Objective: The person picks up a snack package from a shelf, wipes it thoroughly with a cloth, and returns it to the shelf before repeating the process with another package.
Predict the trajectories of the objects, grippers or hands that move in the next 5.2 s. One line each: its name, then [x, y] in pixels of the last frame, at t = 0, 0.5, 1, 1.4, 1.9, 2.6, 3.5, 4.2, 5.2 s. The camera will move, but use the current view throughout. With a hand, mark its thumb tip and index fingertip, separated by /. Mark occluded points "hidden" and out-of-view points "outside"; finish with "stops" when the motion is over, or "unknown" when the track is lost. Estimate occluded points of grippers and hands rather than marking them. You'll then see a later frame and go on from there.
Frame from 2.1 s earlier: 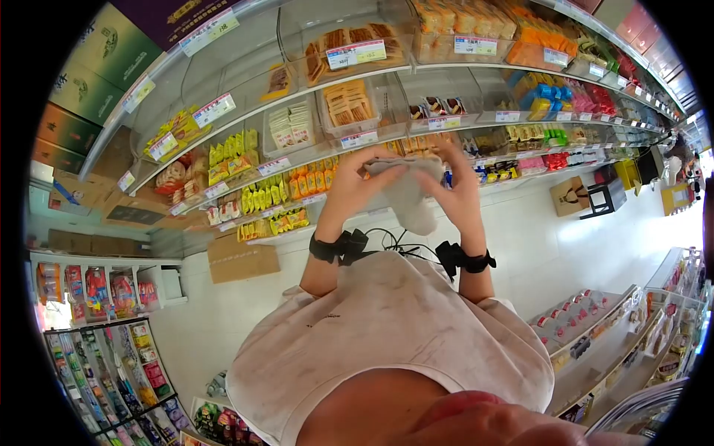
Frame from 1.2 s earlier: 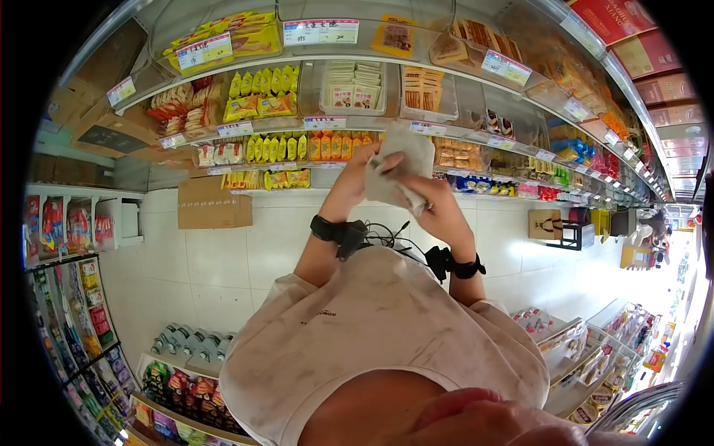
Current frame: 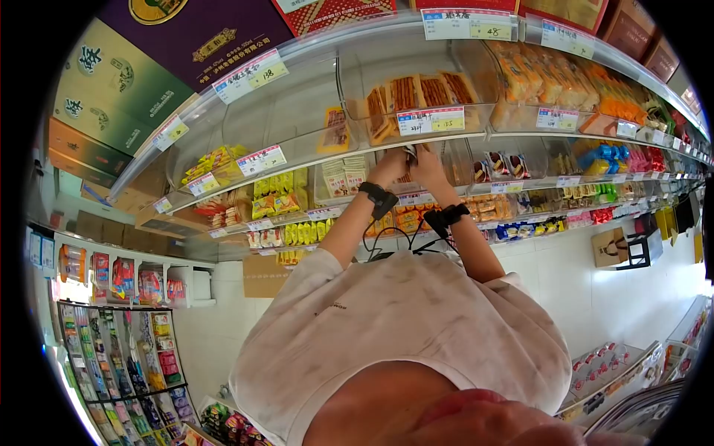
grey cleaning cloth: [411, 154] [439, 152] [417, 167] [342, 246] [387, 229] [501, 256] [509, 213] [516, 253] [564, 258]
yellow packet of snack sticks: hidden [410, 161] [382, 181] [342, 197] [345, 233] [453, 244] [495, 244] [531, 237] [540, 255]
left hand: [405, 164]/[407, 155] [402, 155]/[399, 151] [364, 174]/[363, 174] [330, 208]/[355, 198] [341, 236]/[344, 218] [448, 247]/[444, 233] [503, 264]/[501, 231] [513, 254]/[526, 237] [535, 259]/[531, 253]
right hand: [415, 159]/[415, 145] [442, 150]/[444, 136] [406, 172]/[403, 166] [341, 240]/[339, 207] [388, 209]/[381, 203] [515, 255]/[499, 225] [514, 227]/[498, 213] [504, 273]/[531, 237] [567, 255]/[559, 240]

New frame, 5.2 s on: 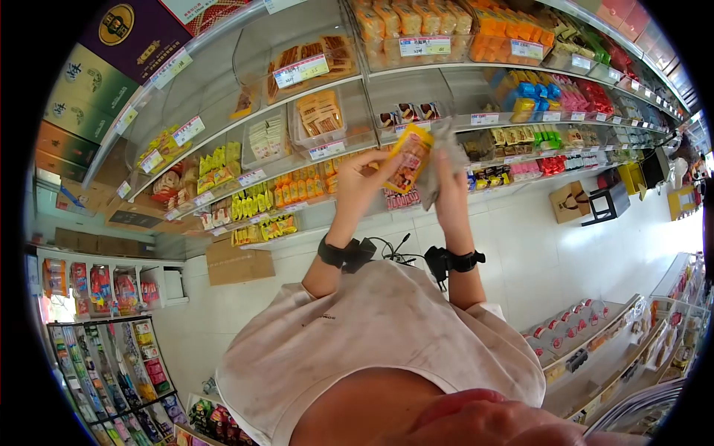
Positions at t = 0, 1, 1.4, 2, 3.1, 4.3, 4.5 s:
grey cleaning cloth: [442, 159] [284, 167] [272, 170] [260, 128] [303, 66] [323, 108] [324, 109]
yellow packet of snack sticks: [408, 157] [267, 146] [247, 169] [259, 121] [277, 51] hidden hidden
left hand: [399, 159]/[398, 156] [255, 172]/[253, 162] [233, 182]/[223, 159] [250, 139]/[249, 123] [280, 55]/[284, 44] [318, 116]/[318, 108] [322, 117]/[320, 109]
right hand: [439, 153]/[434, 145] [274, 170]/[279, 157] [256, 167]/[264, 165] [261, 130]/[249, 104] [308, 76]/[298, 47] [318, 107]/[326, 101] [319, 109]/[326, 101]

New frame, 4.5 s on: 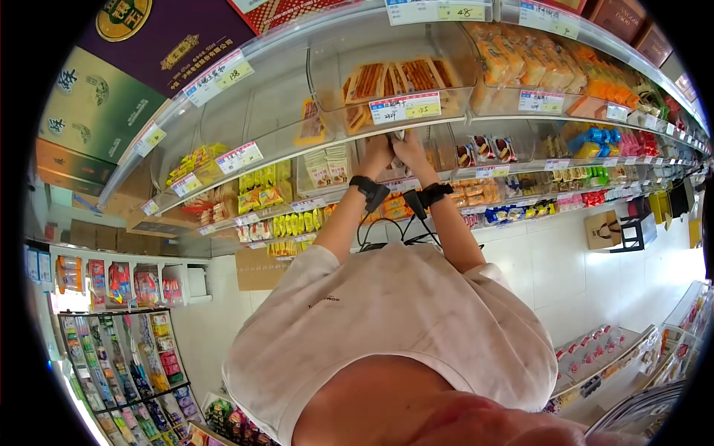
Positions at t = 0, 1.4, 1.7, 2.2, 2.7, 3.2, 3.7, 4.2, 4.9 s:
grey cleaning cloth: [397, 136] [370, 212] [328, 233] [447, 210] [501, 254] [525, 251] [515, 268] [533, 252] [473, 251]
yellow packet of snack sticks: hidden [342, 204] [354, 211] [381, 227] [435, 235] [477, 237] [491, 252] [504, 266] [418, 265]
left hand: [394, 144]/[391, 133] [329, 214]/[324, 195] [303, 225]/[333, 204] [369, 229]/[380, 221] [418, 241]/[423, 229] [455, 243]/[446, 221] [504, 268]/[510, 245] [507, 288]/[506, 265] [386, 254]/[404, 246]
right hand: [394, 136]/[399, 125] [360, 215]/[360, 205] [317, 237]/[321, 205] [456, 198]/[451, 181] [532, 246]/[512, 219] [508, 261]/[520, 237] [504, 274]/[519, 236] [526, 255]/[514, 230] [464, 252]/[460, 228]

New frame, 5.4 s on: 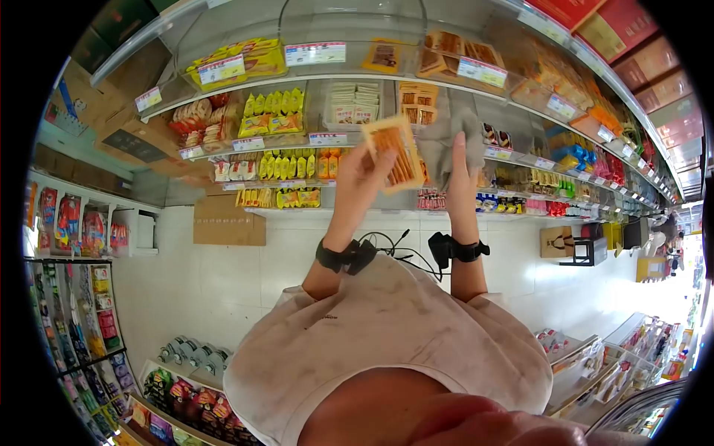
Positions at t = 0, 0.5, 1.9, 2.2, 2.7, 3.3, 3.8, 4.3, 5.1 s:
grey cleaning cloth: [459, 145] [463, 137] [509, 84] [522, 89] [470, 113] [431, 101] [486, 124] [467, 127] [463, 139]
yellow packet of snack sticks: [394, 154] [404, 153] [504, 39] [504, 53] hidden hidden hidden hidden hidden
yellow packet of snack sticks: hidden hidden hidden hidden hidden hidden [440, 106] [440, 111] [421, 147]
left hand: [395, 157]/[394, 142] [396, 163]/[399, 151] [500, 36]/[503, 22] [509, 51]/[508, 36] [438, 116]/[436, 116] [424, 111]/[419, 110] [433, 99]/[427, 100] [427, 111]/[416, 101] [419, 149]/[419, 141]
right hand: [441, 144]/[438, 138] [438, 128]/[444, 117] [506, 100]/[517, 67] [518, 97]/[530, 74] [469, 118]/[464, 116] [426, 94]/[429, 94] [483, 111]/[473, 117] [455, 128]/[458, 119] [456, 135]/[449, 129]

